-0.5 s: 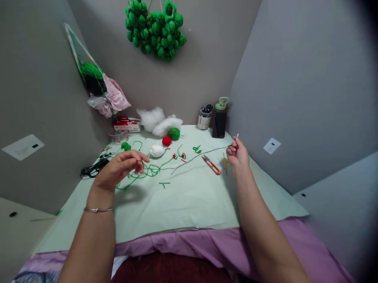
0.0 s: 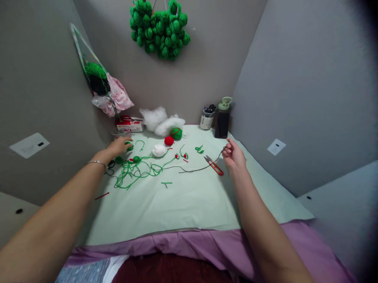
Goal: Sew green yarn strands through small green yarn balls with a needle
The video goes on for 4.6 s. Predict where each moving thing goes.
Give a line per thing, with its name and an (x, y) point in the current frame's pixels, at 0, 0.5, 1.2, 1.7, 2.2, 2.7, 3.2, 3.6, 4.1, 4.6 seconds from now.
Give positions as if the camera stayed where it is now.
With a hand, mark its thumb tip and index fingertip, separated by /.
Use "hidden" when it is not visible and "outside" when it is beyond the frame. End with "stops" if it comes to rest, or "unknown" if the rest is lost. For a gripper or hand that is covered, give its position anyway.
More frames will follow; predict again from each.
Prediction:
sewing needle: (227, 141) (221, 138) (195, 149) (182, 158) (189, 153) (196, 148) (181, 159) (185, 156) (187, 153) (174, 167)
dark yarn strand: (203, 168) (201, 169) (192, 171) (187, 172) (189, 170) (193, 169) (185, 169) (189, 168) (190, 168) (168, 162)
small green yarn ball: (128, 143) (128, 142) (158, 145) (173, 157) (170, 167) (167, 177) stops
small green yarn ball: (132, 145) (133, 143) (170, 155) stops
right hand: (227, 137)/(228, 140) (219, 139)/(220, 141) (197, 147)/(196, 150) (182, 161)/(184, 165) (188, 156)/(189, 158) (196, 149)/(196, 151) (184, 157)/(184, 160) (186, 155)/(188, 160) (188, 154)/(190, 159) (175, 169)/(174, 173)

